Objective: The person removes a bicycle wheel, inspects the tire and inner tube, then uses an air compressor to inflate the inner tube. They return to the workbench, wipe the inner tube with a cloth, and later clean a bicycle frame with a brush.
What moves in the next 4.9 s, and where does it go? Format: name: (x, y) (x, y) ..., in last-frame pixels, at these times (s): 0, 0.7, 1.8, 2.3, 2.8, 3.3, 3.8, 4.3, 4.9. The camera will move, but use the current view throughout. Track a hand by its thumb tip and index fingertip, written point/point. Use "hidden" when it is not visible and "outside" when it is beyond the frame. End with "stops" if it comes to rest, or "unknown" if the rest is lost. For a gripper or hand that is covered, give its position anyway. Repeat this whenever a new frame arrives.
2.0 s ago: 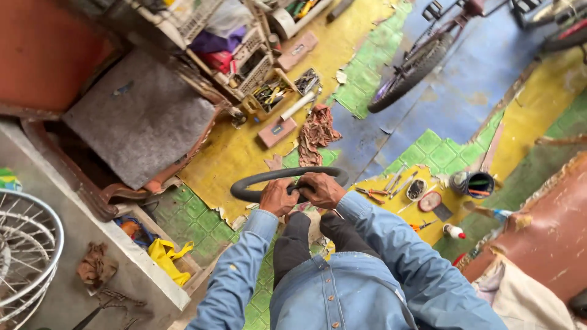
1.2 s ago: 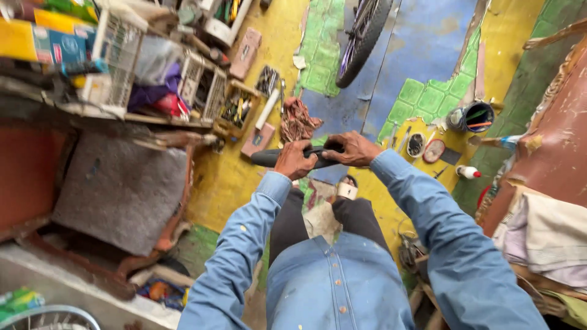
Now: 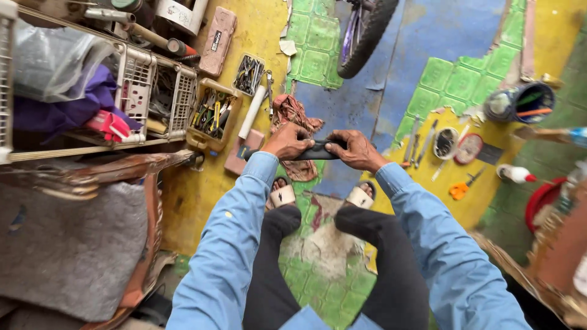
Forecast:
black rubber inner tube: (307, 149) (287, 100) (299, 105) stops
left hand: (312, 141)/(307, 141) (299, 105)/(292, 105) (321, 140)/(318, 133) (320, 138)/(320, 135) (320, 139)/(318, 136) (319, 143)/(316, 137) (320, 145)/(317, 139) (318, 143)/(316, 139) (317, 135)/(316, 134)
right hand: (327, 145)/(328, 140) (308, 110)/(309, 104) (326, 135)/(324, 127) (327, 133)/(326, 126) (329, 132)/(326, 126) (329, 136)/(325, 128) (330, 139)/(331, 131) (331, 136)/(329, 131) (326, 131)/(328, 125)

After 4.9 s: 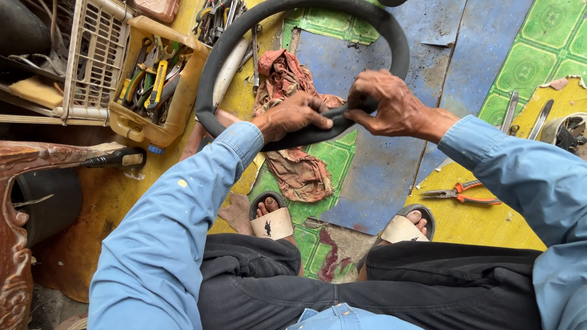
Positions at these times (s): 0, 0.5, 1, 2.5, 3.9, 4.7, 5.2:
left hand: (330, 126)/(329, 125) (333, 111)/(336, 114) (334, 112)/(337, 113) (342, 115)/(339, 111) (333, 111)/(333, 111) (336, 138)/(334, 131) (335, 133)/(326, 133)
right hand: (349, 119)/(352, 107) (351, 115)/(351, 107) (351, 116)/(347, 110) (351, 113)/(353, 106) (361, 96)/(360, 93) (356, 125)/(354, 121) (357, 131)/(350, 118)

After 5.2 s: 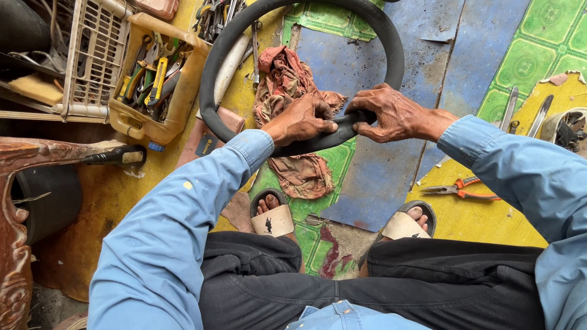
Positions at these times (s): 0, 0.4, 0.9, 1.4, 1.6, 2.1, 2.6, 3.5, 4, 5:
left hand: (335, 129)/(327, 130) (333, 131)/(326, 129) (344, 145)/(333, 135) (337, 136)/(332, 135) (338, 134)/(334, 137) (335, 131)/(340, 131) (333, 135)/(332, 134) (335, 142)/(326, 139) (336, 141)/(330, 138) (330, 139)/(329, 138)
right hand: (357, 128)/(350, 115) (351, 141)/(342, 117) (352, 133)/(351, 123) (351, 136)/(350, 123) (351, 133)/(351, 126) (354, 129)/(352, 123) (355, 129)/(350, 120) (350, 134)/(350, 127) (350, 131)/(352, 128) (354, 128)/(346, 119)

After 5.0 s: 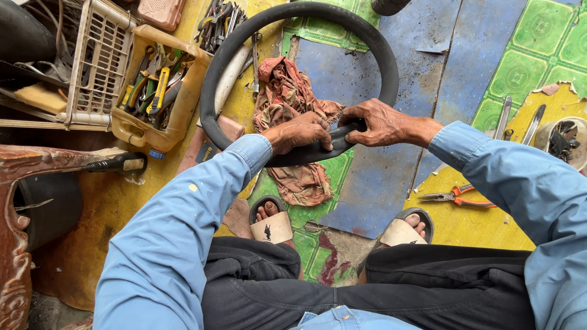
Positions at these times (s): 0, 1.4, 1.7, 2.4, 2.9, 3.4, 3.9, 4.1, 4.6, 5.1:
black rubber inner tube: (298, 82) (278, 48) outside outside outside (208, 8) stops
dirty reddish cloth rag: (292, 126) (292, 126) (292, 126) (292, 126) (296, 135) (287, 117) (303, 123) (436, 18) (393, 91) (452, 31)
left hand: (329, 147)/(327, 146) (269, 46)/(258, 34) outside outside (219, 82)/(218, 72) (248, 97)/(235, 73) (255, 108)/(248, 90) (248, 113)/(242, 96) (258, 89)/(253, 77) (257, 102)/(251, 91)
right hand: (352, 136)/(344, 127) (363, 48)/(373, 10) (357, 17)/outside (353, 83)/(357, 53) (296, 140)/(284, 112) (285, 112)/(285, 94) (326, 137)/(318, 128) (424, 46)/(433, 25) (381, 149)/(379, 126) (419, 79)/(433, 43)

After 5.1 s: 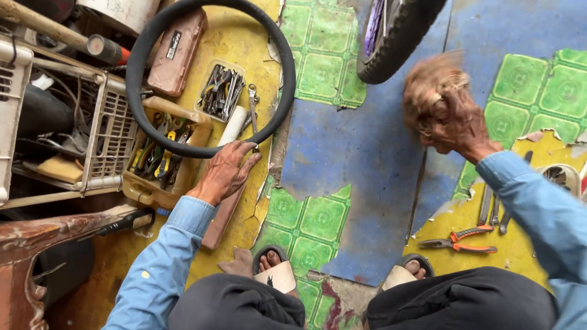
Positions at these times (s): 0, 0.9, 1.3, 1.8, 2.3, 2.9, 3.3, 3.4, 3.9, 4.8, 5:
dirty reddish cloth rag: (434, 93) (455, 75) (480, 68) (401, 129) (309, 137) (317, 140) (316, 152) (321, 143) (313, 130) (332, 149) (320, 146)
left hand: (257, 158)/(251, 147) (279, 149)/(268, 145) (330, 87)/(314, 87) (365, 104)/(379, 101) (278, 101)/(291, 99) (309, 119)/(319, 104) (299, 99)/(318, 92) (302, 98)/(322, 90) (299, 100)/(318, 89) (286, 91)/(332, 95) (273, 95)/(329, 94)
right hand: (409, 128)/(419, 97) (448, 110)/(465, 81) (491, 70)/(501, 53) (399, 101)/(403, 90) (299, 151)/(294, 132) (303, 154)/(298, 141) (359, 92)/(317, 89) (356, 99)/(316, 94) (309, 126)/(311, 100) (353, 100)/(334, 95) (349, 98)/(329, 90)

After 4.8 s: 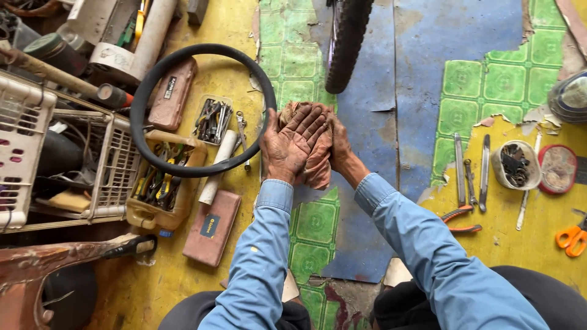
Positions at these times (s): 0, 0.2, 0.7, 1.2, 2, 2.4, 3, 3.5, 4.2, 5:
dirty reddish cloth rag: (312, 145) (301, 141) (316, 143) (314, 156) (316, 171) (310, 171) (310, 177) (306, 182) (308, 184) (308, 189)
left hand: (268, 108)/(308, 108) (257, 112)/(306, 108) (237, 129)/(277, 105) (317, 115)/(339, 114) (317, 125)/(330, 139) (305, 128)/(318, 138) (317, 149)/(308, 146) (318, 154)/(311, 152) (315, 158)/(305, 154) (317, 169)/(305, 164)
right hand: (328, 110)/(311, 110) (322, 106)/(306, 105) (310, 126)/(307, 120) (323, 115)/(316, 114) (324, 129)/(322, 144) (313, 137)/(312, 140) (313, 155)/(312, 147) (292, 177)/(299, 165) (402, 151)/(399, 140) (466, 107)/(466, 113)

